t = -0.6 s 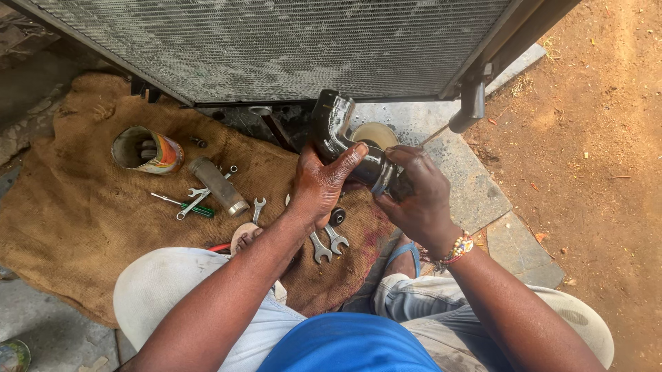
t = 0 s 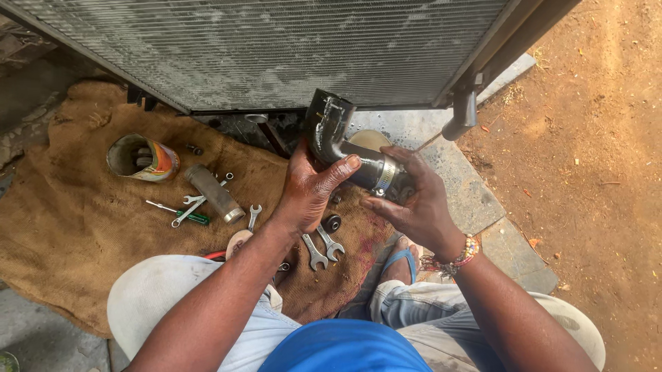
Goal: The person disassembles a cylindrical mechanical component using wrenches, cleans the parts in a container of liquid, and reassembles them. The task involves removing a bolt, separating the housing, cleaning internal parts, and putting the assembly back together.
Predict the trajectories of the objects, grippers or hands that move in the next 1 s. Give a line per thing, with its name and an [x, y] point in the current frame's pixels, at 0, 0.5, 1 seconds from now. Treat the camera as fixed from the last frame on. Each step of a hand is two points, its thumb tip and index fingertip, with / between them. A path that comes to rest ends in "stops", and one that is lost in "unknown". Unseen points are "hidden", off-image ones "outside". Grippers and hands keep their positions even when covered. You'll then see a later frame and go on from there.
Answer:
black rubber elbow hose: [333, 143] [309, 138] [304, 133]
cylindrical metal plug with hose clamp: [395, 181] [409, 181] [396, 185]
left hand: [351, 161]/[338, 131] [319, 151]/[313, 118] [319, 150]/[315, 117]
right hand: [364, 206]/[383, 149] [396, 185]/[397, 171] [412, 156]/[386, 170]

